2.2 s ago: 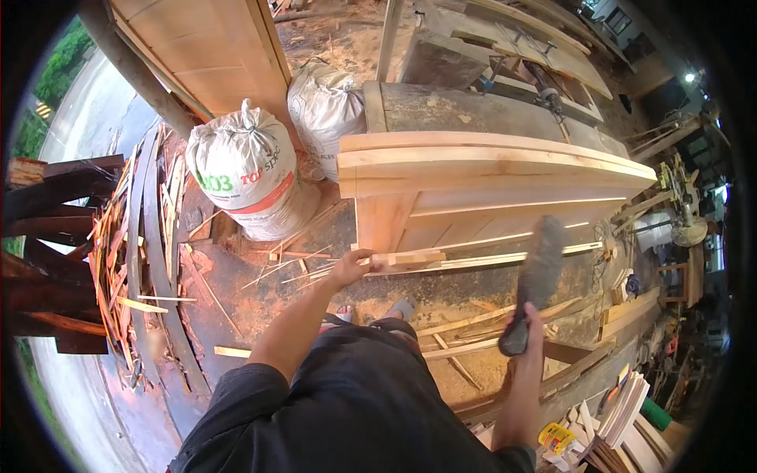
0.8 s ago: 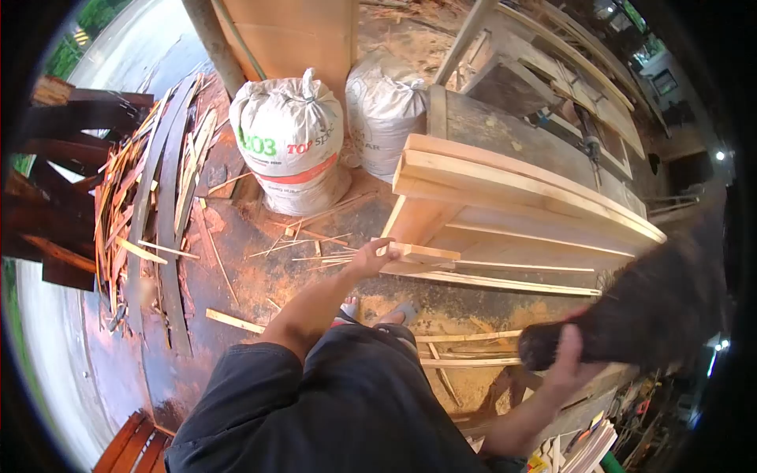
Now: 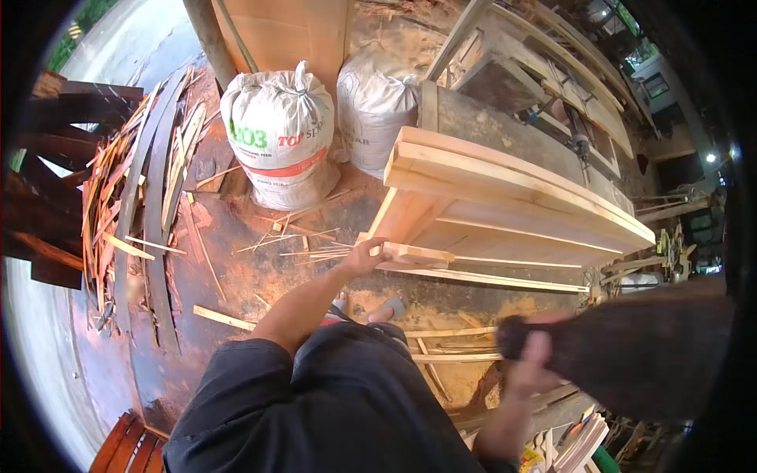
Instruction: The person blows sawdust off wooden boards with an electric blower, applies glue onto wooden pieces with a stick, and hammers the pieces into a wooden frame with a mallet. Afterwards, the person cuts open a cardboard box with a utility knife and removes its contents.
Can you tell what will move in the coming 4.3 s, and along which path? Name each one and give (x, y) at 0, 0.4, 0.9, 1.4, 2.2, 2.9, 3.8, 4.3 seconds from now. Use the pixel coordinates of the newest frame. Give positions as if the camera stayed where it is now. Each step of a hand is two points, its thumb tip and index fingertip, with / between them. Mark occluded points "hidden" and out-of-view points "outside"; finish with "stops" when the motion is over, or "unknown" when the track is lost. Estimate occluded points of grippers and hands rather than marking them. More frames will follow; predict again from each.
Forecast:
dark wooden club mallet: (621, 349) (487, 245) (439, 273) (618, 344) (475, 256) (524, 309) (460, 257) (475, 255)
short wooden rail board with tenon: (408, 234) (409, 233) (400, 230) (411, 233) (423, 237) (428, 244) (417, 233) (421, 238)
left hand: (389, 256)/(385, 238) (393, 258)/(388, 241) (391, 262)/(388, 245) (392, 258)/(388, 241) (398, 261)/(401, 245) (401, 273)/(402, 248) (402, 263)/(404, 246) (405, 260)/(406, 242)
right hand: (530, 332)/(548, 317) (461, 341)/(483, 320) (432, 339)/(451, 324) (512, 332)/(533, 317) (460, 331)/(479, 317) (509, 331)/(504, 327) (452, 332)/(472, 316) (461, 337)/(491, 320)

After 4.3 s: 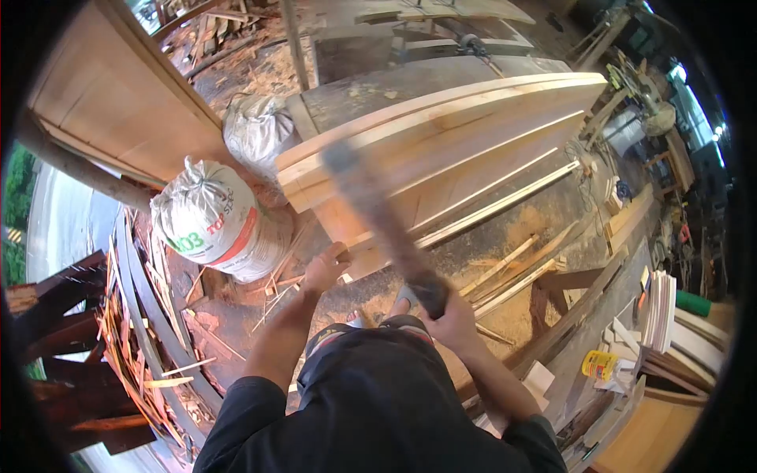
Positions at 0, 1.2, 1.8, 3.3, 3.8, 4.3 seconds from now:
dark wooden club mallet: (384, 227) (465, 341) (405, 351) (341, 296) (345, 299) (373, 341)
short wooden rail board with tenon: (351, 236) (402, 274) (408, 283) (406, 270) (406, 268) (424, 293)
left hand: (348, 265)/(341, 248) (393, 268)/(383, 252) (404, 264)/(398, 256) (394, 254)/(391, 246) (395, 247)/(390, 240) (415, 276)/(430, 262)
right hand: (421, 309)/(442, 276) (451, 351)/(443, 353) (376, 366)/(380, 367) (329, 301)/(332, 301) (329, 303)/(330, 302) (354, 342)/(350, 339)

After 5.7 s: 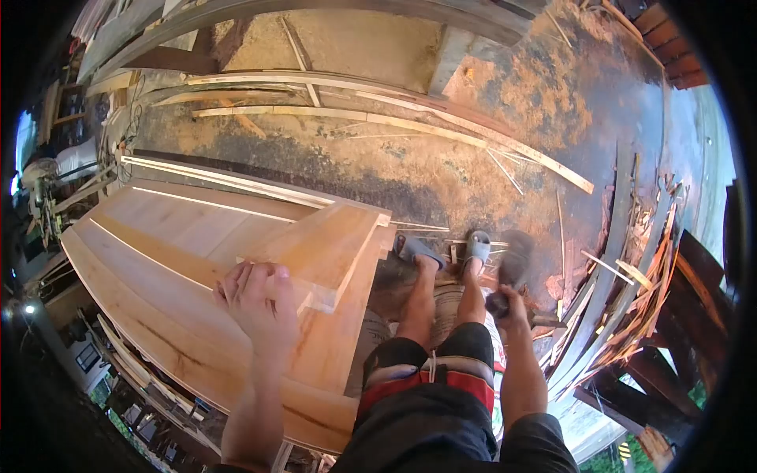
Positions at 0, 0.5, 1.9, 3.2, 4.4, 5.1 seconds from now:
dark wooden club mallet: (512, 267) (413, 245) (354, 76) (141, 375) (197, 377) (83, 42)
short wooden rail board with tenon: (317, 254) (308, 272) (322, 300) (318, 313) (320, 315) (308, 295)
left hand: (284, 274)/(277, 277) (270, 312)/(262, 304) (291, 380)/(271, 392) (297, 358)/(311, 367) (314, 365)/(318, 355) (298, 368)/(303, 381)
right hand: (502, 284)/(501, 287) (427, 278)/(429, 276) (459, 79)/(450, 63) (91, 325)/(105, 318) (150, 312)/(145, 305) unknown

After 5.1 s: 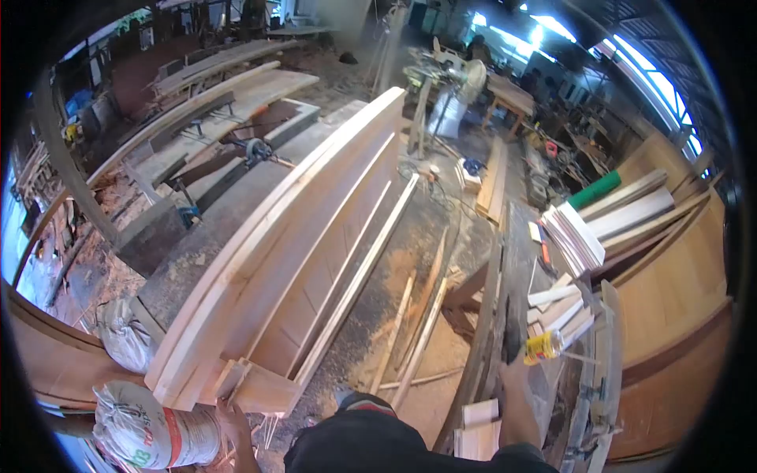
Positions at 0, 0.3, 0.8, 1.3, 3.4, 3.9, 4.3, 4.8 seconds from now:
left hand: (234, 405)/(219, 398) (234, 403)/(218, 393) (273, 431)/(273, 431) (267, 426)/(268, 427) unknown
right hand: (500, 365)/(528, 345) (505, 377)/(527, 355) (504, 374)/(527, 359) (514, 366)/(525, 368) unknown

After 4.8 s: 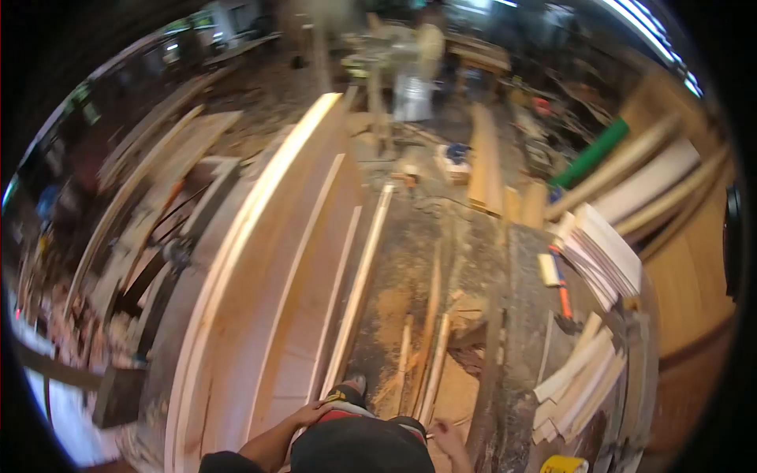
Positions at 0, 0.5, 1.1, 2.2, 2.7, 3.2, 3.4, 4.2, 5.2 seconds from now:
left hand: (332, 406)/(328, 402) (356, 317)/(348, 323) (396, 225)/(390, 234) unknown
right hand: (430, 424)/(432, 425) (449, 341)/(450, 344) (461, 256)/(463, 260) unknown

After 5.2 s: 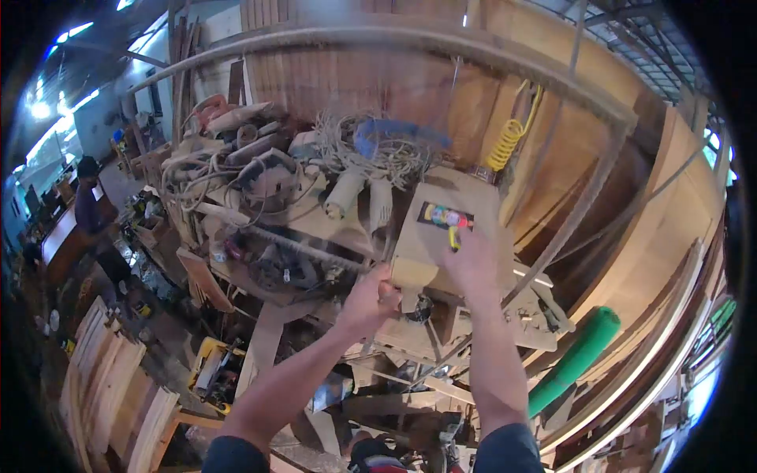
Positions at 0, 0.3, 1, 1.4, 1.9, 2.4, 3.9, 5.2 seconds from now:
yellow utility knife: (454, 238) (487, 248) (483, 252) (480, 256) (458, 254) hidden hidden hidden
cardboard box with colorful label: (445, 234) (445, 234) (444, 229) (446, 222) (457, 216) (474, 201) (445, 239) hidden
small black device: hidden hidden hidden hidden hidden hidden (368, 414) outside
left hand: (395, 295)/(391, 276) (398, 276)/(392, 266) (405, 235)/(396, 244) (409, 213)/(403, 204) (479, 152)/(474, 163) (512, 159)/(496, 168) outside outside
right hand: (449, 248)/(462, 232) (482, 257)/(491, 246) (488, 265)/(494, 253) (485, 267)/(493, 251) (461, 266)/(469, 251) (417, 229)/(431, 217) (365, 420)/(360, 413) outside

